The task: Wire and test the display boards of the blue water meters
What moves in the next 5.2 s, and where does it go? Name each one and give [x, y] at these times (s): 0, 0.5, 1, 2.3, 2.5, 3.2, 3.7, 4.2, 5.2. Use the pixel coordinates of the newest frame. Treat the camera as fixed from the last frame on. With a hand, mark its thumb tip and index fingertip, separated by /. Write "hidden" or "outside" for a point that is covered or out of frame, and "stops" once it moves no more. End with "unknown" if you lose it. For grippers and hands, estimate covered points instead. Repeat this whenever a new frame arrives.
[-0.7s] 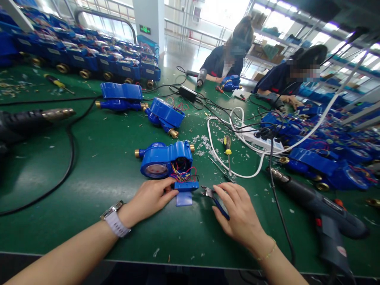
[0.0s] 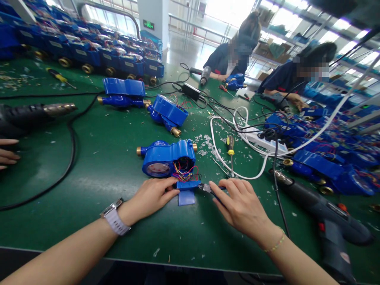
blue-handled cutting pliers: [213, 192] [214, 191] [210, 194] [187, 195] [189, 196] [196, 197] [189, 195] [209, 197] [200, 198]
left hand: [177, 191]/[174, 192] [177, 191]/[174, 192] [177, 191]/[175, 191] [180, 196]/[174, 194] [180, 196]/[174, 195] [180, 196]/[175, 193] [179, 196]/[174, 194] [180, 196]/[176, 193] [188, 182]/[187, 185]
right hand: [217, 196]/[210, 183] [217, 196]/[210, 184] [213, 198]/[207, 185] [197, 205]/[194, 190] [198, 205]/[195, 191] [200, 202]/[196, 188] [199, 204]/[195, 189] [210, 198]/[204, 189] [203, 202]/[199, 188]

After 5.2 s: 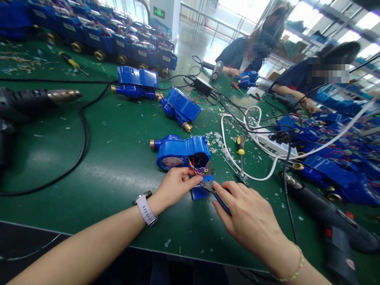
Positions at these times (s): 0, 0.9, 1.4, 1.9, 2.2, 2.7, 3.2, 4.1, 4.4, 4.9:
blue-handled cutting pliers: [216, 195] [227, 195] [254, 186] [250, 178] [250, 174] [256, 174] stops
wired display board in blue casing: [204, 180] [202, 185] [203, 187] [205, 185] [205, 188] [206, 191] [207, 189] [210, 188] [210, 190] [210, 185]
left hand: [202, 178]/[199, 181] [201, 179]/[199, 183] [201, 181]/[198, 185] [199, 182]/[201, 183] [202, 185]/[202, 182] [207, 184]/[209, 180] [208, 183]/[209, 178] [206, 180]/[206, 173] [211, 205]/[206, 172] [204, 188]/[202, 166]
right hand: [216, 199]/[213, 185] [227, 198]/[222, 183] [254, 188]/[256, 180] [248, 178]/[250, 172] [244, 176]/[245, 168] [205, 194]/[201, 185] [206, 193]/[201, 184] [210, 191]/[207, 182] [213, 193]/[207, 180] [207, 197]/[220, 172]

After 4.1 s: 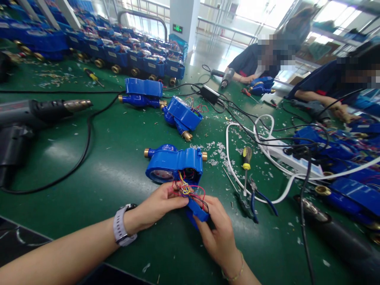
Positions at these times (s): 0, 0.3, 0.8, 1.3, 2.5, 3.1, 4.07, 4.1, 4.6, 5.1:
wired display board in blue casing: [198, 210] [197, 212] [198, 207] [198, 211] [193, 211] [193, 212] [188, 216] stops
left hand: [192, 200]/[196, 191] [195, 232]/[199, 188] [188, 210]/[194, 181] [196, 218]/[202, 185] [186, 229]/[174, 207] [188, 193]/[188, 197] [176, 189]/[177, 194] [176, 189]/[177, 195] [179, 196]/[182, 199] [180, 196]/[181, 201]
right hand: [199, 213]/[194, 202] [202, 216]/[194, 200] [194, 219]/[210, 192] [184, 218]/[208, 187] [188, 220]/[203, 189] [188, 223]/[197, 194] [194, 197]/[189, 198] [194, 197]/[190, 197] [197, 198]/[194, 199] [193, 200]/[188, 204]

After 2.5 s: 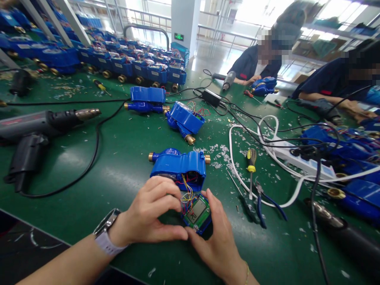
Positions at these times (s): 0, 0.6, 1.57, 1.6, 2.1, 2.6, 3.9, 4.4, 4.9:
wired display board in blue casing: [197, 215] [197, 215] [192, 220] [192, 220] [193, 218] [192, 220] [189, 222] stops
left hand: [190, 233]/[178, 211] [191, 197]/[192, 200] [180, 193]/[180, 198] [180, 192]/[180, 198] [182, 199]/[185, 202] [183, 199]/[185, 205] [188, 203]/[187, 207] [187, 203]/[185, 210] [189, 202]/[183, 208]
right hand: [192, 224]/[207, 192] [192, 227]/[201, 197] [197, 201]/[193, 201] [197, 200]/[193, 200] [200, 201]/[198, 202] [196, 203]/[191, 207] [195, 202]/[192, 209] [193, 203]/[191, 212] [193, 205]/[188, 210]

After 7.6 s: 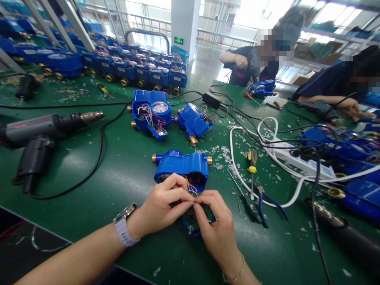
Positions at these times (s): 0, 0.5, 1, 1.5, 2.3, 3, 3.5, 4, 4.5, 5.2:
left hand: [190, 198]/[194, 202] [187, 200]/[192, 204] [192, 205]/[187, 206] [189, 200]/[191, 202] [189, 201]/[190, 205] [189, 202]/[190, 208] [190, 203]/[189, 210] [185, 204]/[191, 208] [188, 202]/[189, 209] [188, 206]/[186, 211]

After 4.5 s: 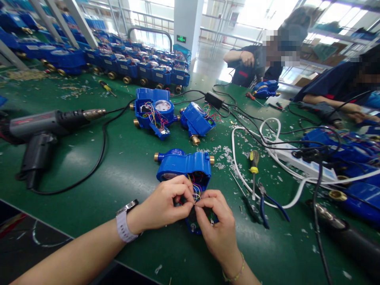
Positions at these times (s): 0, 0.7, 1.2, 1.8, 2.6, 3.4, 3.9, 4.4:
wired display board in blue casing: [195, 219] [195, 220] [196, 217] [199, 215] [193, 217] [199, 221] [209, 215] [209, 213]
left hand: [190, 201]/[192, 208] [190, 205]/[189, 210] [192, 202]/[195, 207] [192, 202]/[193, 207] [194, 193]/[194, 200] [187, 185]/[191, 187] [188, 214]/[179, 214] [199, 212]/[178, 218]
right hand: [200, 204]/[197, 209] [199, 205]/[194, 210] [200, 203]/[197, 205] [208, 198]/[206, 205] [190, 230]/[191, 189] [200, 215]/[195, 193] [216, 212]/[209, 186] [214, 212]/[209, 187]

